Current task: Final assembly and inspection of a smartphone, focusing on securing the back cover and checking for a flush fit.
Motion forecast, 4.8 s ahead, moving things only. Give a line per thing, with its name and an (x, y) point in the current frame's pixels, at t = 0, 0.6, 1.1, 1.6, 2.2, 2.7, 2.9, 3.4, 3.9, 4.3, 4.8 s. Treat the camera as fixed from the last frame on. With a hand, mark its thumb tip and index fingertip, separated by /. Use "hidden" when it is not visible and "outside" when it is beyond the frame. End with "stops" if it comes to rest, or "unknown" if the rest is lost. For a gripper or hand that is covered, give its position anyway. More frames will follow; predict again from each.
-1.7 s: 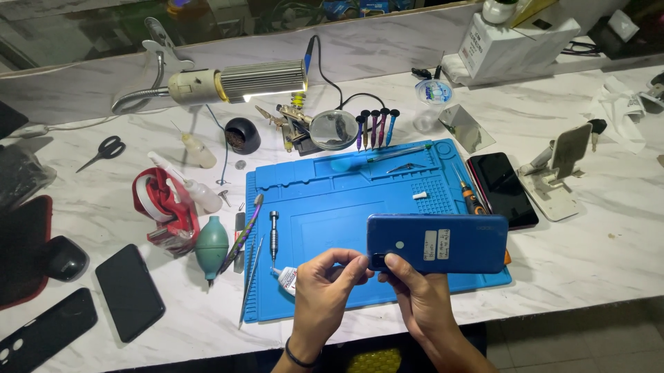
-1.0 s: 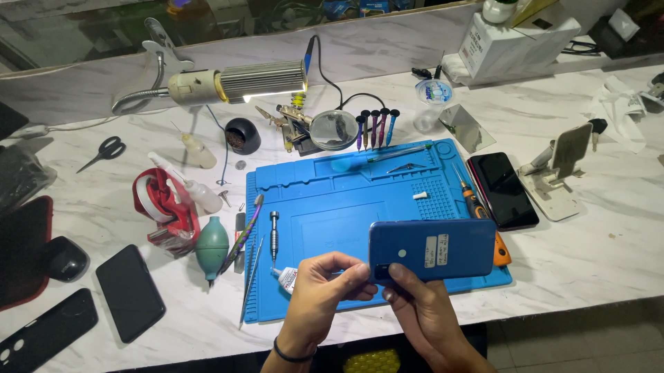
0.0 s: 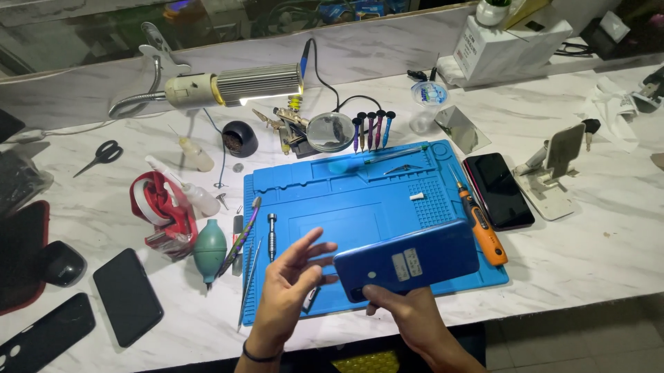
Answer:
blue smartphone: (406, 262) (351, 281) (373, 269) (375, 266) (380, 263) (379, 261) (378, 262) (394, 271) (391, 269) (397, 266) (400, 266)
left hand: (321, 266)/(320, 230) (338, 248)/(345, 242) (242, 234)/(249, 226) (153, 223)/(159, 230) (158, 238)/(157, 245) (139, 241)/(143, 249) (154, 237)/(152, 236) (160, 242)/(160, 230) (199, 247)/(171, 226) (373, 309)/(332, 256) (371, 293)/(296, 255)
right hand: (366, 288)/(370, 272) (356, 298)/(345, 277) (374, 261)/(370, 245) (378, 253)/(373, 232) (384, 251)/(380, 227) (383, 248)/(378, 229) (382, 250)/(375, 231) (402, 254)/(387, 239) (398, 258)/(384, 238) (408, 256)/(400, 238) (411, 261)/(398, 243)

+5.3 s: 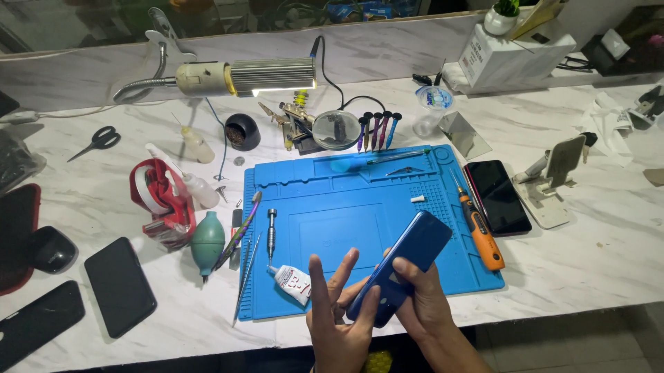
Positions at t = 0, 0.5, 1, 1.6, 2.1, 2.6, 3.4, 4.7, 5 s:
blue smartphone: (402, 268) (400, 272) (399, 270) (399, 274) (399, 270) (395, 267) (394, 268) (396, 277) (400, 285)
left hand: (378, 293)/(312, 258) (382, 308)/(321, 243) (384, 305)/(322, 256) (328, 253)/(317, 217) (374, 257)/(371, 262) (373, 260)/(348, 239) (364, 256)/(369, 264) (372, 263)/(367, 271) (378, 272)/(368, 282)
right hand: (396, 259)/(395, 250) (393, 257)/(393, 250) (392, 262)/(388, 246) (390, 265)/(392, 255) (390, 256)/(395, 252) (387, 254)/(389, 247) (390, 254)/(390, 247) (384, 269)/(388, 258) (390, 277)/(388, 261)

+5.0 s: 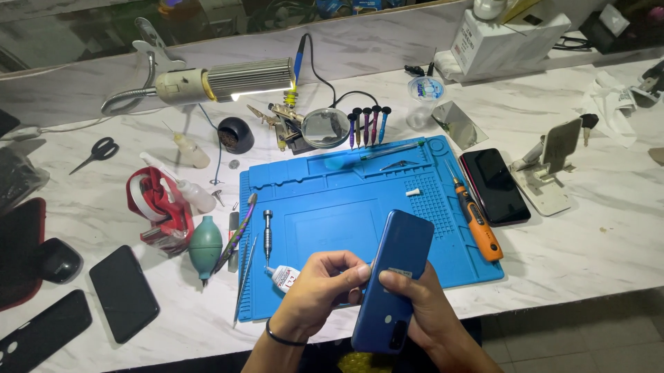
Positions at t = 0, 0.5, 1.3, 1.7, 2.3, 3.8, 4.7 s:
blue smartphone: (393, 281) (375, 302) (382, 267) (347, 293) (383, 250) (379, 247) (331, 261)
left hand: (370, 269)/(361, 279) (381, 289)/(365, 294) (350, 283)/(346, 272) (337, 263)/(325, 201) (151, 220)/(156, 228) (151, 231)/(152, 232) (163, 233)/(161, 222)
right hand: (383, 273)/(382, 257) (358, 298)/(345, 274) (428, 254)/(383, 225) (348, 294)/(337, 269) (388, 249)/(373, 233) (383, 250)/(369, 229) (385, 230)/(326, 232)

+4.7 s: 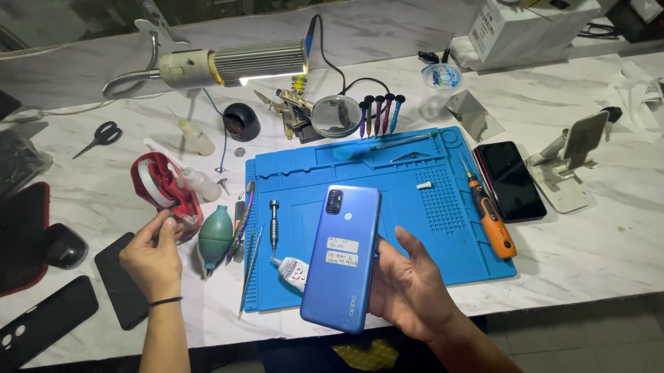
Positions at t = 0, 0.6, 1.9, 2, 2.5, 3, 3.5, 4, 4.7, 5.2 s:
blue smartphone: (341, 257) (368, 248) (377, 247) (377, 247) (377, 254) (373, 253) (374, 257) (370, 255) (383, 241) (384, 241)
left hand: (168, 221)/(166, 210) (277, 294)/(249, 239) (335, 321)/(291, 264) (347, 318)/(304, 266) (344, 320)/(301, 275) (339, 276)/(284, 232) (342, 271)/(299, 206) (341, 266)/(271, 198) (335, 253)/(333, 253) (354, 234)/(359, 243)
right hand: (400, 226)/(337, 226) (367, 251)/(364, 226) (366, 252)/(371, 228) (368, 254)/(372, 229) (363, 256)/(366, 238) (360, 262)/(367, 236) (358, 267)/(368, 236) (359, 265)/(365, 235) (371, 242)/(381, 219) (380, 240)/(378, 218)

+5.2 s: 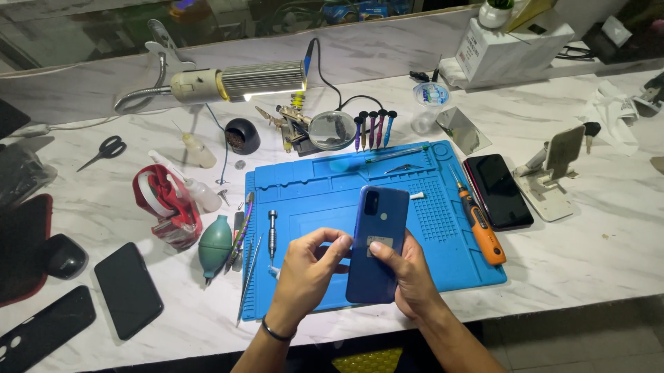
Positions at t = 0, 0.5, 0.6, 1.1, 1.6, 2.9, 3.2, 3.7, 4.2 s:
blue smartphone: (378, 245) (379, 244) (378, 244) (381, 250) (381, 271) (362, 283) (373, 273) (377, 274) (380, 274)
left hand: (349, 236)/(354, 246) (350, 235)/(355, 245) (351, 235)/(356, 246) (356, 244)/(357, 251) (362, 263)/(356, 259) (334, 231)/(310, 179) (161, 199)/(147, 198) (166, 213)/(165, 222) (157, 215)/(160, 220)
right hand: (374, 243)/(372, 223) (364, 245)/(372, 224) (364, 243)/(372, 223) (369, 248)/(375, 231) (372, 265)/(369, 249) (363, 263)/(350, 242) (378, 250)/(361, 234) (384, 248)/(368, 237) (385, 249)/(368, 238)

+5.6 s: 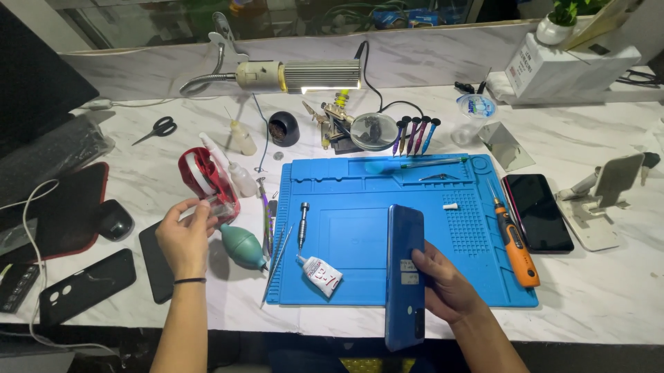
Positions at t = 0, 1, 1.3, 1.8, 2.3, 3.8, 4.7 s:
blue smartphone: (406, 277) (391, 272) (387, 269) (403, 276) (406, 280) (403, 291) (394, 284)
left hand: (204, 203)/(203, 204) (238, 204)/(214, 183) (375, 253)/(339, 201) (405, 276)/(367, 217) (410, 292)/(369, 223) (386, 238)/(386, 249) (358, 258)/(382, 262)
right hand: (414, 253)/(396, 241) (400, 256)/(390, 239) (394, 255)/(388, 235) (410, 236)/(412, 228) (410, 238)/(411, 228) (401, 249)/(408, 239) (416, 239)/(417, 235)

